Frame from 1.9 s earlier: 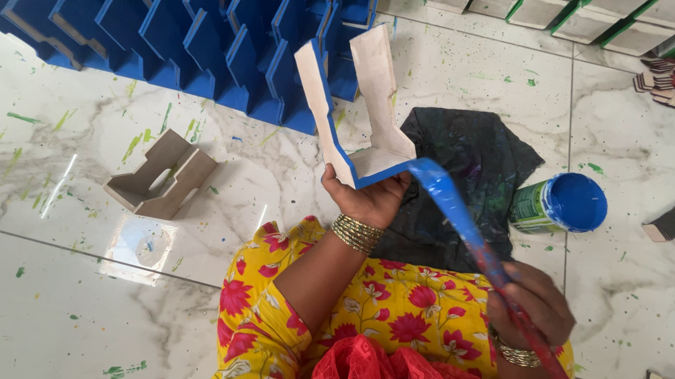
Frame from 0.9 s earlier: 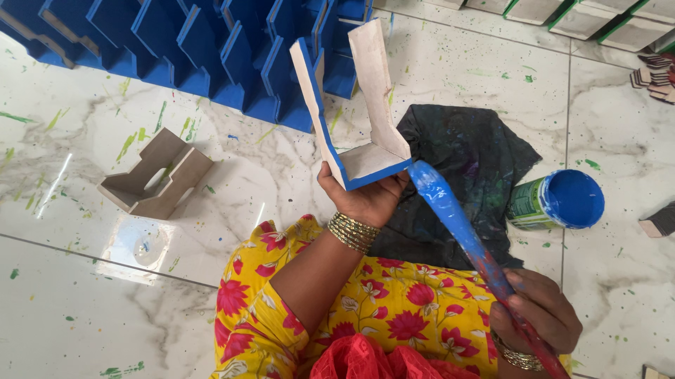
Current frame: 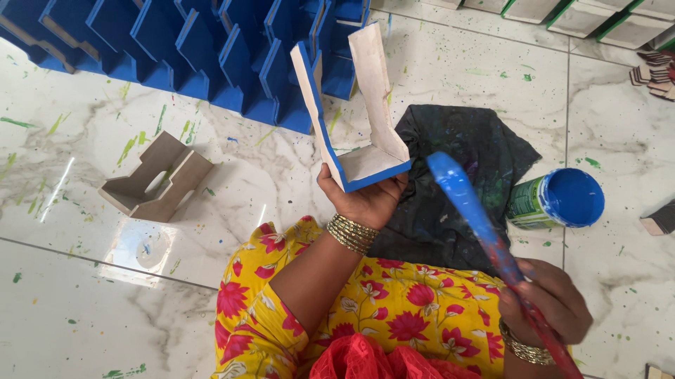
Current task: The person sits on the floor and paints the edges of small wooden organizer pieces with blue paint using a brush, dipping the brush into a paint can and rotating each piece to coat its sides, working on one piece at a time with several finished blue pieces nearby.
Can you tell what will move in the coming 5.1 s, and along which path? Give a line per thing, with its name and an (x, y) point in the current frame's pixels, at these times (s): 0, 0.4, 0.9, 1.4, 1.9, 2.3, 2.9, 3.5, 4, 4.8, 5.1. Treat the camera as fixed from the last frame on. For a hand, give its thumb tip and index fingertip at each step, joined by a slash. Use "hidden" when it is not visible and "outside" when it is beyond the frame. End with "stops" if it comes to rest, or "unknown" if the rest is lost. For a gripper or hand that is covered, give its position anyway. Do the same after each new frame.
wooden organizer with blue edges: (355, 123) (364, 127) (364, 126) (368, 128) (366, 127) (365, 127) (368, 125) (398, 127) (403, 129) (398, 144) (407, 147)
blue and red paintbrush: (502, 259) (489, 262) (489, 268) (491, 269) (496, 274) (499, 278) (494, 278) (489, 292) (483, 294) (524, 283) (524, 285)
left hand: (322, 162)/(365, 137) (327, 165)/(373, 141) (326, 165)/(373, 141) (328, 165)/(374, 142) (326, 165)/(371, 141) (326, 165)/(370, 141) (327, 165)/(372, 140) (344, 164)/(378, 142) (348, 164)/(375, 145) (344, 164)/(390, 150) (348, 164)/(393, 146)
right hand: (501, 293)/(525, 285) (490, 300)/(515, 294) (490, 295)/(521, 298) (494, 300)/(525, 303) (499, 306)/(529, 308) (503, 302)/(532, 308) (505, 314)/(537, 316) (511, 338)/(546, 335) (498, 326)/(529, 324) (534, 315)/(566, 313) (534, 311)/(566, 313)

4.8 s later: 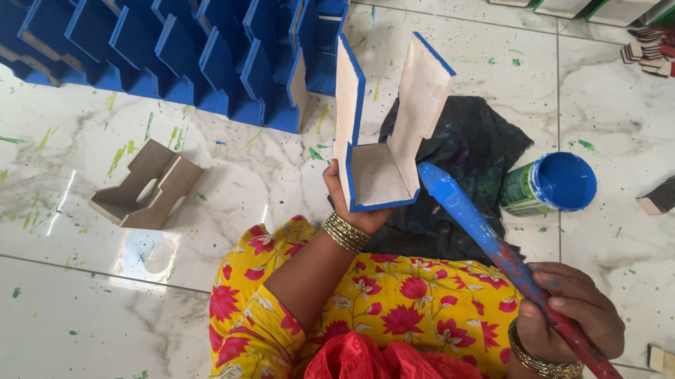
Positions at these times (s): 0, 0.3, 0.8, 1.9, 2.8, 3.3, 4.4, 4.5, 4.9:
wooden organizer with blue edges: (385, 137) (395, 140) (399, 141) (387, 140) (405, 145) (397, 144) (374, 133) stops
blue and red paintbrush: (515, 270) (515, 271) (513, 274) (505, 288) (517, 285) (517, 287) (503, 289) stops
left hand: (333, 160)/(378, 143) (336, 160)/(381, 140) (337, 162)/(378, 140) (331, 160)/(378, 141) (340, 163)/(383, 144) (335, 163)/(378, 143) (323, 160)/(364, 136) stops
right hand: (525, 300)/(558, 296) (525, 297)/(557, 297) (521, 295)/(546, 293) (519, 317)/(546, 318) (522, 307)/(547, 306) (525, 312)/(550, 309) (512, 316)/(531, 318) stops

